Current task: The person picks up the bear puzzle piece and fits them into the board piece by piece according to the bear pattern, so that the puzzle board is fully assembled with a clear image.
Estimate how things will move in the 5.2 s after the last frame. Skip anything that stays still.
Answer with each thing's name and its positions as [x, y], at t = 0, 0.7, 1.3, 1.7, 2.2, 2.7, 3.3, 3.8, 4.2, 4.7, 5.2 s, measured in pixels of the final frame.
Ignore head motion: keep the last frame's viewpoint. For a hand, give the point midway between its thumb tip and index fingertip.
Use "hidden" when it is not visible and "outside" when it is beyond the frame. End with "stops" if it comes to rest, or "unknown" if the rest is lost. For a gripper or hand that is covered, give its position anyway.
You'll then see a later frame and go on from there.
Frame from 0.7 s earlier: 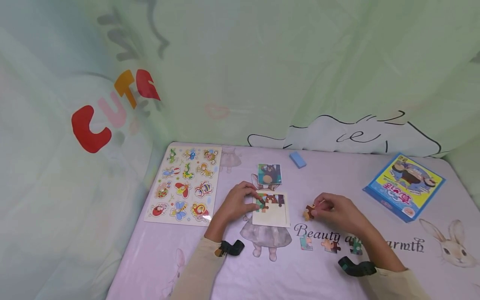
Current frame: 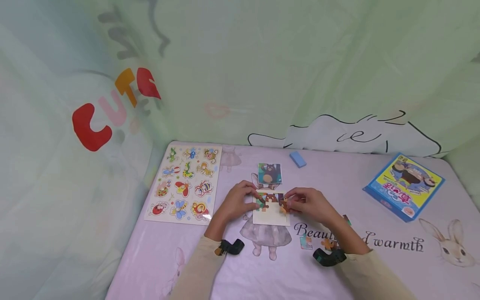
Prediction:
orange and brown puzzle piece: [284, 207] [271, 207] stops
right hand: [296, 201] [285, 201] [284, 201] [284, 201] [284, 205] [284, 205] [283, 204] stops

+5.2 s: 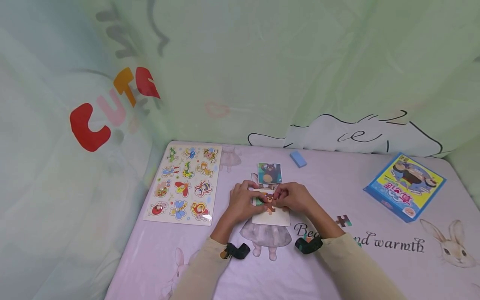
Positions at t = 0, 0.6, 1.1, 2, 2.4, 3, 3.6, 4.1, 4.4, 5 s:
dark brown and teal puzzle piece: [343, 221] [343, 221] [343, 221] [343, 221] [343, 221] [343, 220] [335, 218] [317, 216] [307, 214] [291, 209]
right hand: [285, 201] [287, 200] [314, 197] [351, 218] [355, 221] [355, 220] [346, 216] [330, 213] [320, 211] [305, 206]

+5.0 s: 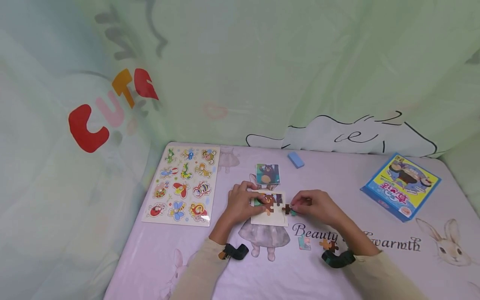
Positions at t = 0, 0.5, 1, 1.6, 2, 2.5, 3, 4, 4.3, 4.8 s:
dark brown and teal puzzle piece: [289, 209] [279, 207] stops
left hand: [276, 204] [276, 204] [276, 204] [276, 204] [276, 204] [279, 202] [287, 201] stops
right hand: [303, 206] [294, 203] stops

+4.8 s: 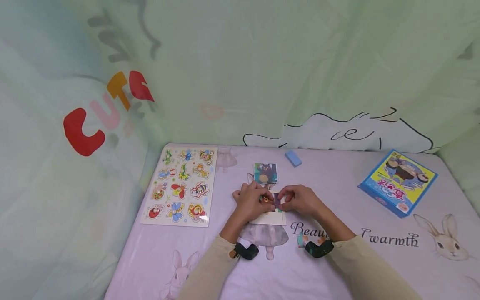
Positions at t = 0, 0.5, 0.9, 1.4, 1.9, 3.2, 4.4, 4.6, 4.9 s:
teal and orange corner puzzle piece: [301, 241] [301, 241] [301, 241] [301, 241] [301, 241] [303, 240] [301, 233] [299, 228] [295, 222]
left hand: [284, 202] [283, 201] [283, 200] [283, 201] [267, 199] stops
right hand: [290, 202] [289, 201] [289, 200] [290, 202] [289, 202] [310, 235] [313, 230] [314, 228] [307, 220]

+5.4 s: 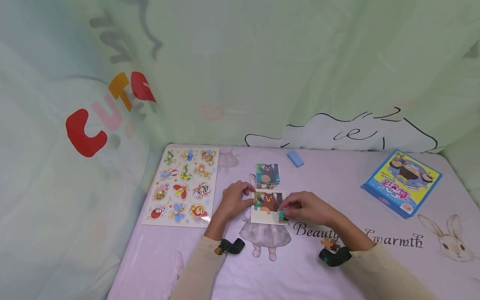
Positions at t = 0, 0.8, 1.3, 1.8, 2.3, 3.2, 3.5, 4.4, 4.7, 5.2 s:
teal and orange corner puzzle piece: [283, 215] [266, 211] [260, 211] stops
left hand: [266, 195] [266, 194] [265, 194] [265, 194] [265, 193] [265, 194] [266, 194] [267, 210] stops
right hand: [293, 211] [278, 206] [273, 206] [271, 208] [271, 209] [272, 209] [272, 209] [276, 214] stops

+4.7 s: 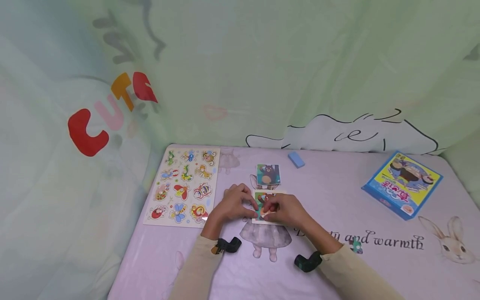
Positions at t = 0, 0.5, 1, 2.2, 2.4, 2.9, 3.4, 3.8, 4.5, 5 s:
right hand: [276, 214] [276, 214] [274, 211] [275, 210] [275, 210] [278, 211] [302, 208] [320, 216] [340, 237] [342, 242]

